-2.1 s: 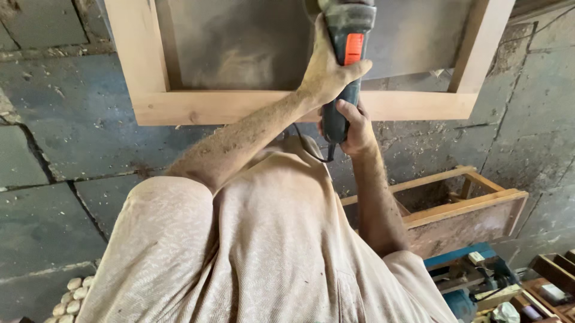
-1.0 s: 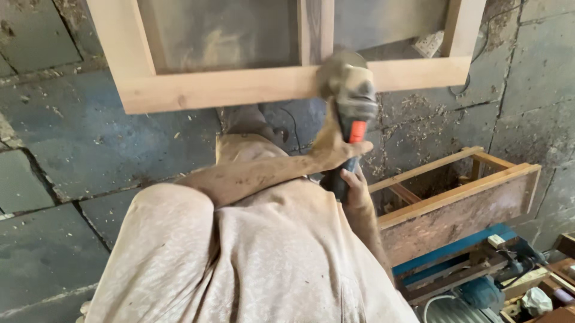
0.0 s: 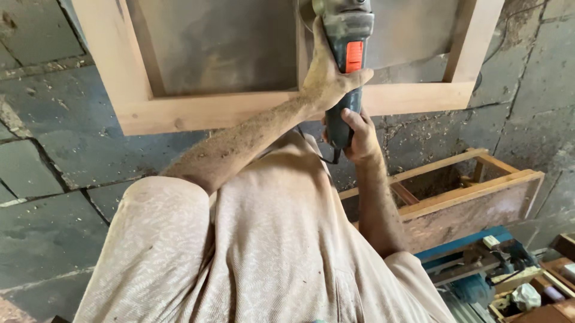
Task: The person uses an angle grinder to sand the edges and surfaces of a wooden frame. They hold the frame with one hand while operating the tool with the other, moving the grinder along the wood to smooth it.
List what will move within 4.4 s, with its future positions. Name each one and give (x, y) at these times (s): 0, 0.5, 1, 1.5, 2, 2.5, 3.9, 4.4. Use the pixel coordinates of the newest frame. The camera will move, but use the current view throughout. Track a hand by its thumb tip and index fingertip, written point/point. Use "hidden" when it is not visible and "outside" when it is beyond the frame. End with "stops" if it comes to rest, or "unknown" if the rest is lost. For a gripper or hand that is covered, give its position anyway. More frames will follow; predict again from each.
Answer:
dark angle grinder with red switch: (346, 61) (342, 98) (346, 124) (348, 26) (333, 97) (346, 104) (340, 139) (356, 46)
left hand: (367, 75)/(315, 20) (361, 116)/(318, 60) (365, 149)/(331, 90) (370, 43)/outside (351, 114)/(305, 57) (364, 126)/(325, 64) (361, 162)/(317, 104) (378, 60)/outside
right hand: (347, 112)/(335, 103) (341, 147)/(335, 133) (339, 171)/(333, 153) (337, 81)/(334, 69) (328, 146)/(323, 131) (338, 151)/(332, 137) (335, 186)/(332, 162) (341, 97)/(335, 88)

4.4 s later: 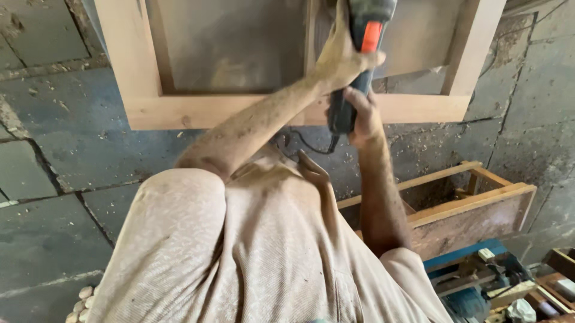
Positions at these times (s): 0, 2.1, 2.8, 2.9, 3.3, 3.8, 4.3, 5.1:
dark angle grinder with red switch: (361, 41) (422, 156) (352, 62) (368, 41) (353, 24) (346, 50) (355, 101) (349, 50)
left hand: (382, 54)/outside (358, 50)/(347, 8) (374, 86)/(352, 63) (387, 60)/(362, 36) (377, 39)/(348, 8) (367, 64)/(333, 31) (375, 119)/(355, 84) (369, 63)/(342, 33)
right hand: (346, 90)/(340, 82) (400, 193)/(391, 176) (341, 110)/(334, 97) (356, 86)/(344, 78) (351, 69)/(343, 66) (346, 94)/(337, 92) (351, 138)/(344, 131) (344, 91)/(337, 86)

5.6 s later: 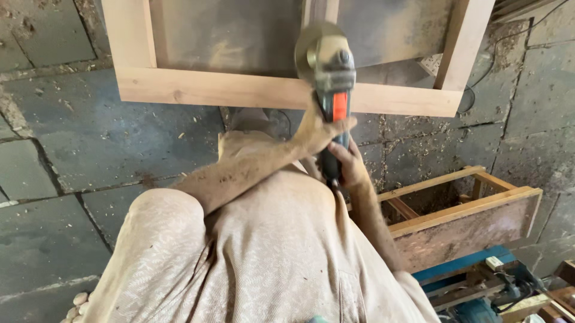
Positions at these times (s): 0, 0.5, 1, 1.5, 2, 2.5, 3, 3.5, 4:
dark angle grinder with red switch: (333, 104) (361, 49) (338, 44) (329, 63) (329, 96) (336, 108) (358, 35) (344, 63) (339, 92)
left hand: (352, 122)/(330, 93) (379, 70)/(358, 40) (359, 55)/(333, 24) (348, 77)/(320, 48) (349, 115)/(326, 84) (358, 126)/(334, 97) (379, 48)/(350, 21) (364, 76)/(336, 48) (356, 108)/(332, 81)
right hand: (331, 146)/(325, 135) (351, 97)/(344, 88) (331, 89)/(329, 76) (324, 109)/(320, 98) (328, 143)/(321, 128) (339, 154)/(333, 135) (356, 83)/(343, 75) (344, 109)/(333, 103) (339, 138)/(333, 123)

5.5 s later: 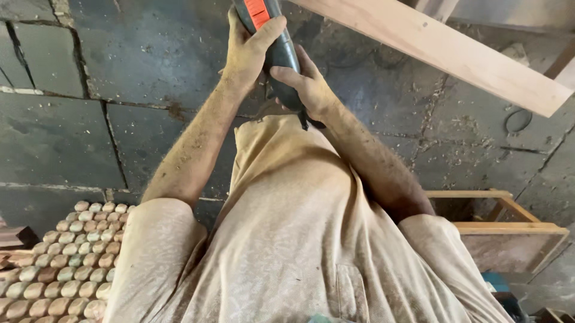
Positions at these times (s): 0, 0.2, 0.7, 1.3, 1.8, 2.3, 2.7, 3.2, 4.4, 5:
dark angle grinder with red switch: (261, 20) (311, 33) (424, 89) (533, 130) (471, 120) (334, 19) (334, 41) (463, 124) (548, 39) (519, 111)
left hand: (283, 27)/(264, 10) (327, 41)/(306, 20) (440, 107)/(417, 69) (537, 155)/(533, 111) (480, 145)/(468, 100) (356, 34)/(326, 3) (358, 58)/(335, 28) (467, 147)/(459, 110) (573, 36)/(549, 33) (522, 131)/(517, 87)
right hand: (280, 74)/(285, 46) (312, 84)/(317, 58) (407, 132)/(406, 111) (504, 162)/(483, 147) (443, 161)/(434, 144) (334, 78)/(336, 52) (339, 97)/(342, 71) (431, 157)/(430, 141) (552, 46)/(535, 41) (491, 131)/(483, 118)

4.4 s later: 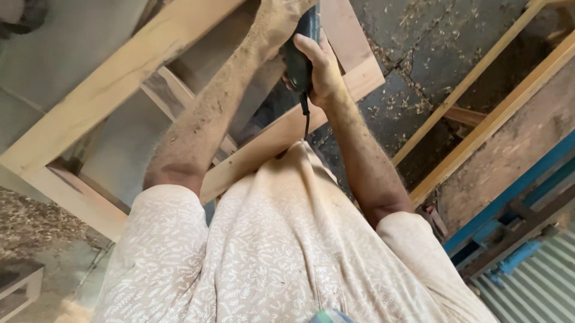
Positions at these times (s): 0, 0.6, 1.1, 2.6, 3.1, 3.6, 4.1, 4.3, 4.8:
dark angle grinder with red switch: (304, 18) (354, 75) (375, 124) outside (151, 89) (198, 55) outside outside outside
left hand: outside (372, 90)/(341, 49) (388, 148)/(359, 99) outside (158, 78)/(142, 70) (212, 53)/(191, 40) outside outside outside
right hand: (300, 39)/(297, 31) (345, 121)/(341, 103) (365, 170)/(359, 146) (287, 49)/(275, 55) (183, 122)/(181, 104) (233, 93)/(228, 79) (368, 13)/(349, 20) (385, 17)/(362, 29) (367, 24)/(345, 39)

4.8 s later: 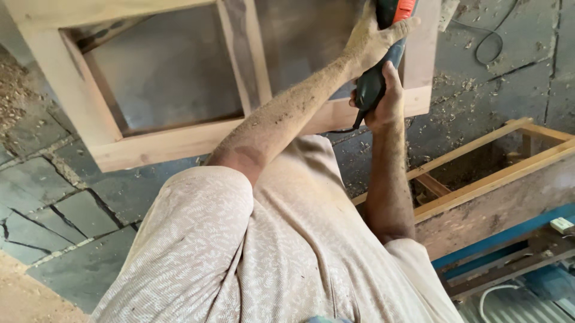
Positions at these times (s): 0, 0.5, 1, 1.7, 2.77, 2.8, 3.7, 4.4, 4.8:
dark angle grinder with red switch: (394, 18) (323, 13) (291, 6) (268, 16) (274, 24) (285, 23) outside (232, 9) (159, 37)
left hand: (415, 24)/outside (341, 17)/outside (311, 6)/outside (282, 13)/outside (291, 28)/(270, 8) (305, 29)/(284, 8) outside (248, 7)/outside (163, 33)/(154, 13)
right hand: (392, 64)/(367, 69) (331, 60)/(315, 62) (303, 53)/(286, 60) (279, 59)/(270, 61) (293, 73)/(286, 67) (304, 73)/(296, 67) (394, 37)/(368, 46) (258, 57)/(250, 64) (190, 75)/(191, 78)

